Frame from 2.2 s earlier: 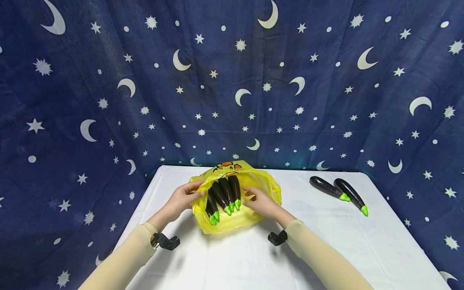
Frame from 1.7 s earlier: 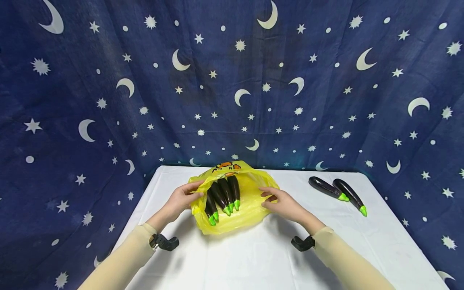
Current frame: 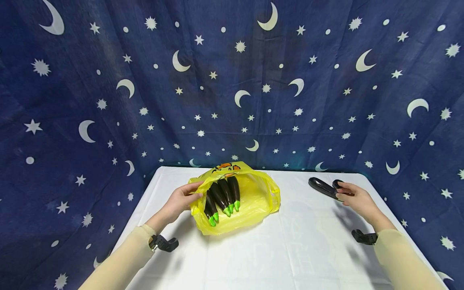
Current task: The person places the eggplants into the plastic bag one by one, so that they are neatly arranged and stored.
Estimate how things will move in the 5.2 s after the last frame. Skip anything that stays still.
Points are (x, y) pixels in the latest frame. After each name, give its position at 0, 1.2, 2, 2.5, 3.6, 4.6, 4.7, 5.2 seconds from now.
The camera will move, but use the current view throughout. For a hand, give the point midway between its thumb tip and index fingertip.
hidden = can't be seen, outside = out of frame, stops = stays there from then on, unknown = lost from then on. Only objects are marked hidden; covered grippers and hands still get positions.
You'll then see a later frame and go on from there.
dark purple eggplant with green stem: (341, 185) (348, 191) (349, 194) (356, 205) (357, 208) (357, 208) (357, 209) (359, 204)
right hand: (340, 189) (362, 195) (363, 201) (367, 211) (362, 208) (361, 208) (361, 208) (366, 204)

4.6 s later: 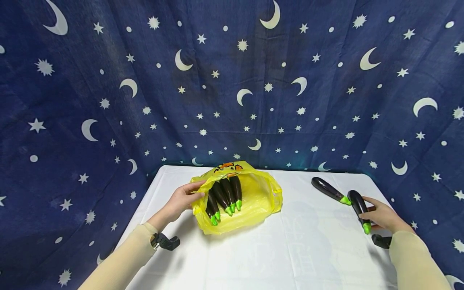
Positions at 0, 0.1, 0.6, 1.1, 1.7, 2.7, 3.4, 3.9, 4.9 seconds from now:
dark purple eggplant with green stem: (360, 209) (360, 209) (362, 205) (352, 198) (332, 194) (301, 194) (275, 198) (256, 198) (245, 190)
right hand: (365, 209) (365, 209) (370, 205) (360, 197) (338, 193) (308, 193) (281, 197) (261, 197) (248, 185)

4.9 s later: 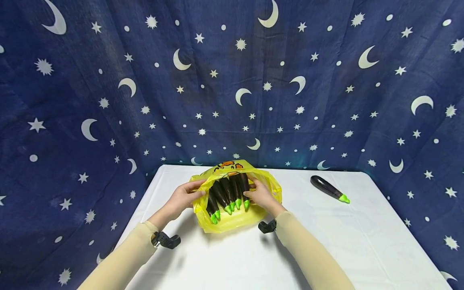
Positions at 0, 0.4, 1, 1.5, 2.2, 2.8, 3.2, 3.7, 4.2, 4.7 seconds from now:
right hand: (247, 184) (248, 185) (247, 186) (248, 186) (250, 189) (258, 191) (275, 190) (296, 187) (309, 187) (316, 188)

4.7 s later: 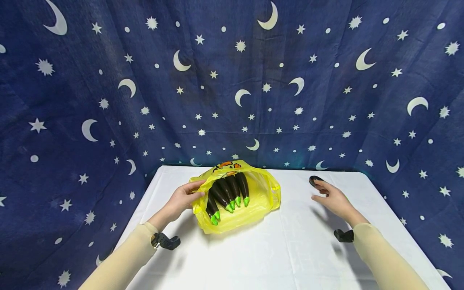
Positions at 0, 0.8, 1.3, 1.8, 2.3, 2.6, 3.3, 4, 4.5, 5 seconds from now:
dark purple eggplant with green stem: (319, 184) (319, 184) (319, 184) (325, 187) (325, 187) (324, 187) (315, 196) (313, 200) stops
right hand: (315, 188) (328, 189) (340, 187) (340, 189) (338, 190) (334, 192) (322, 199) (321, 204) stops

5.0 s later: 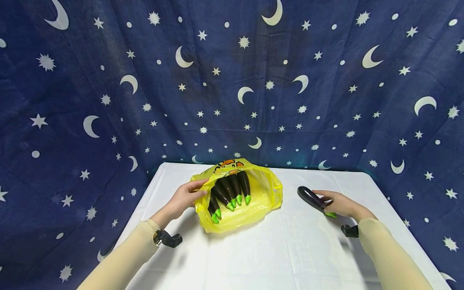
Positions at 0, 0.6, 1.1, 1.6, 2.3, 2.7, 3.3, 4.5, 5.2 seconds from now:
dark purple eggplant with green stem: (315, 201) (315, 201) (315, 201) (315, 200) (310, 192) (302, 188) (282, 192) (253, 186) hidden
right hand: (322, 204) (322, 204) (322, 204) (322, 204) (316, 194) (310, 191) (289, 196) (257, 187) unknown

